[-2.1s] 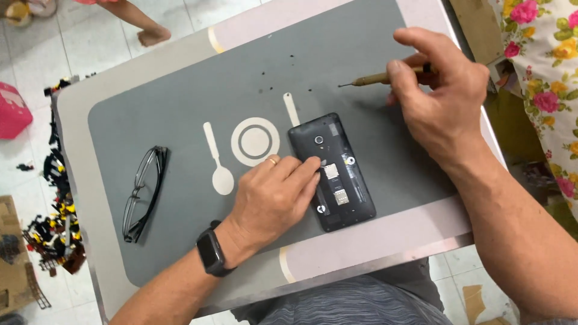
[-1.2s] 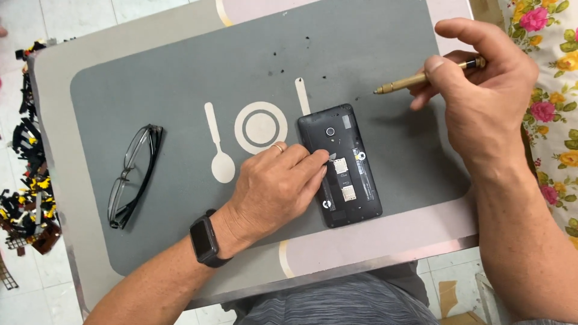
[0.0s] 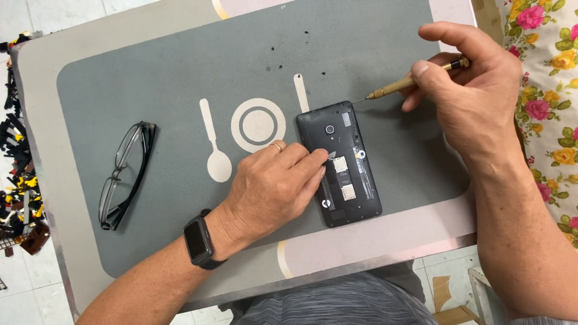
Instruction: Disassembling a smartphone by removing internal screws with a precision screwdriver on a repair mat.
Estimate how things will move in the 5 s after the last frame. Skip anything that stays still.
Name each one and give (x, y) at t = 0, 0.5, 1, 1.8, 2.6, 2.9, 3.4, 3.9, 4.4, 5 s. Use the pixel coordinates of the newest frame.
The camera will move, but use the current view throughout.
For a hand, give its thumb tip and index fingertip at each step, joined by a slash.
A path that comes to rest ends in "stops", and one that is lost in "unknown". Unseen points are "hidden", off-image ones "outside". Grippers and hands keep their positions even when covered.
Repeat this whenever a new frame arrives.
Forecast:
gold precision screwdriver: (413, 80) (411, 81) (410, 80) (410, 80) (408, 79) (409, 78) (413, 78) (411, 79) (392, 88) (372, 88)
right hand: (418, 66)/(417, 33) (414, 68)/(414, 35) (412, 67)/(417, 33) (412, 69)/(419, 30) (412, 70)/(414, 29) (414, 71)/(415, 30) (413, 66)/(420, 27) (412, 68)/(421, 27) (405, 68)/(395, 31) (383, 66)/(358, 38)

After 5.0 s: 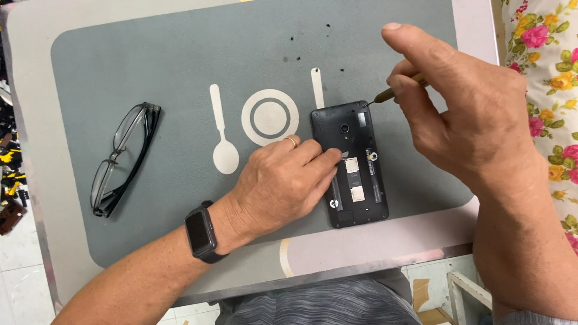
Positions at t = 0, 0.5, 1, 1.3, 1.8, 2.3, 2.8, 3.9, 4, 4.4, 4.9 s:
gold precision screwdriver: (398, 89) (400, 85) (427, 67) (423, 68) (423, 68) (417, 71) (415, 71) (405, 78) (407, 76) (408, 76) (412, 75)
right hand: (412, 68)/(393, 36) (415, 68)/(396, 28) (435, 43)/(441, 5) (431, 50)/(434, 10) (429, 46)/(435, 12) (421, 46)/(426, 15) (421, 47)/(421, 19) (415, 57)/(412, 31) (419, 55)/(415, 30) (420, 56)/(415, 31) (424, 60)/(417, 30)

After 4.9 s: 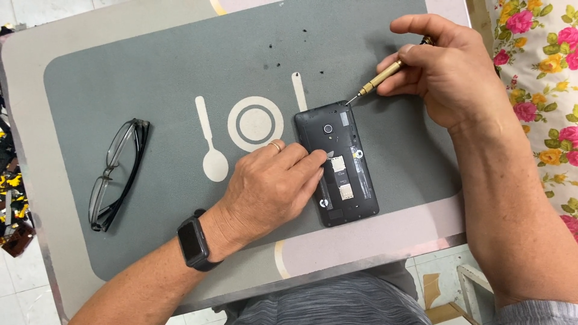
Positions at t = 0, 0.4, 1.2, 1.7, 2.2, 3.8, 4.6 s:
gold precision screwdriver: (390, 71) (402, 56) (408, 53) (411, 51) (412, 48) (409, 70) (397, 76)
tiny black screw: (346, 105) (354, 82) hidden hidden (360, 75) (363, 99) (347, 105)
left hand: (319, 164)/(320, 157) (318, 161)/(321, 158) (343, 78)/(330, 95) (338, 74)/(318, 89) (313, 143)/(309, 144) (303, 153)/(306, 154) (302, 153)/(303, 155)
right hand: (400, 56)/(391, 28) (415, 37)/(412, 14) (414, 34)/(411, 25) (421, 40)/(419, 5) (419, 36)/(424, 6) (441, 48)/(441, 77) (413, 54)/(406, 23)

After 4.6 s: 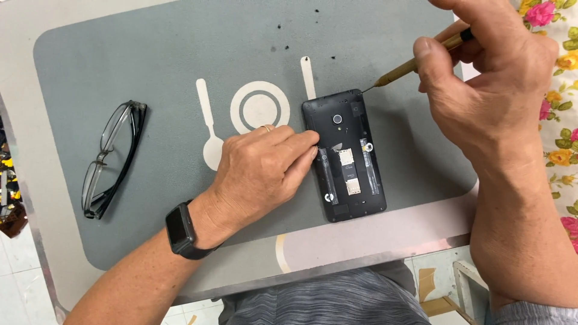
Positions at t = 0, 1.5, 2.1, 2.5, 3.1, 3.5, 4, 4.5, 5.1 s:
gold precision screwdriver: (415, 63) (409, 67) (413, 72) (439, 57) (430, 67) (425, 66) (425, 68) (436, 59) (423, 69)
tiny black screw: (360, 93) (362, 91) (366, 89) (367, 84) (362, 89) (362, 89) (363, 91) (367, 78) (362, 89)
left hand: (308, 143)/(309, 145) (307, 144)/(308, 147) (318, 142)/(319, 143) (316, 142)/(316, 145) (317, 142)/(318, 144) (316, 143)/(317, 144) (323, 137)/(326, 137) (336, 122)/(341, 119) (339, 106)/(334, 111)
right hand: (436, 40)/(432, 3) (426, 49)/(420, 6) (430, 56)/(416, 16) (449, 44)/(466, 3) (439, 53)/(447, 18) (434, 52)/(442, 18) (430, 55)/(444, 14) (442, 47)/(460, 12) (430, 55)/(446, 25)

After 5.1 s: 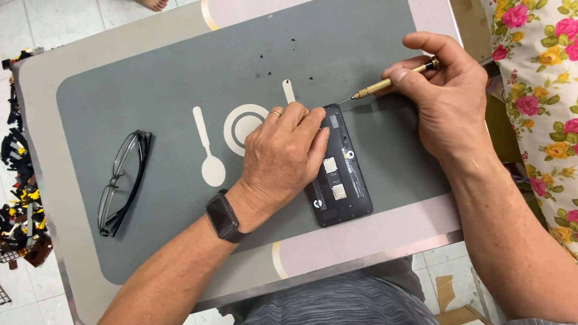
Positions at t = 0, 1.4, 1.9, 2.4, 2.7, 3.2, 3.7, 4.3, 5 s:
gold precision screwdriver: (390, 82) (390, 82) (391, 86) (385, 92) (381, 96) (394, 92) (419, 74) (415, 78) (392, 84)
tiny black screw: (339, 104) (339, 104) (340, 106) (343, 105) (350, 100) (364, 93) (364, 93) (359, 95) (339, 105)
left hand: (317, 121)/(312, 126) (321, 121)/(316, 121) (333, 124)/(329, 113) (337, 125)/(335, 107) (338, 125)/(334, 109) (317, 116)/(321, 121) (303, 144)/(294, 157) (307, 147)/(294, 160) (306, 144)/(305, 145)
right hand: (393, 70)/(404, 42) (389, 69)/(402, 42) (388, 73)/(403, 45) (383, 74)/(395, 47) (378, 78)/(391, 48) (401, 72)/(415, 40) (431, 50)/(445, 18) (422, 52)/(439, 23) (394, 65)/(406, 36)

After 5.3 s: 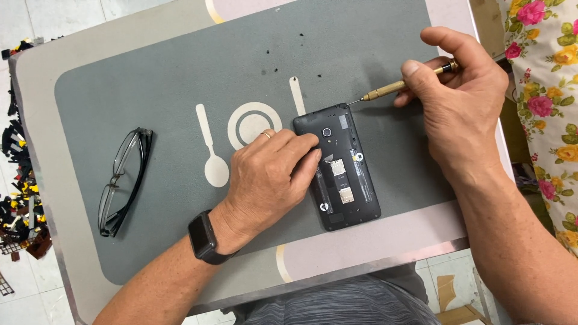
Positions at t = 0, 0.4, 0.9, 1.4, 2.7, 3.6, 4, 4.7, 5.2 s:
gold precision screwdriver: (404, 84) (402, 85) (403, 83) (401, 86) (402, 85) (403, 86) (399, 85) (370, 90) (355, 94)
right hand: (406, 65)/(419, 34) (405, 68)/(419, 35) (406, 69)/(420, 36) (404, 71)/(417, 38) (404, 73)/(417, 35) (407, 74)/(421, 38) (402, 71)/(402, 41) (343, 85)/(335, 58) (354, 73)/(334, 57)

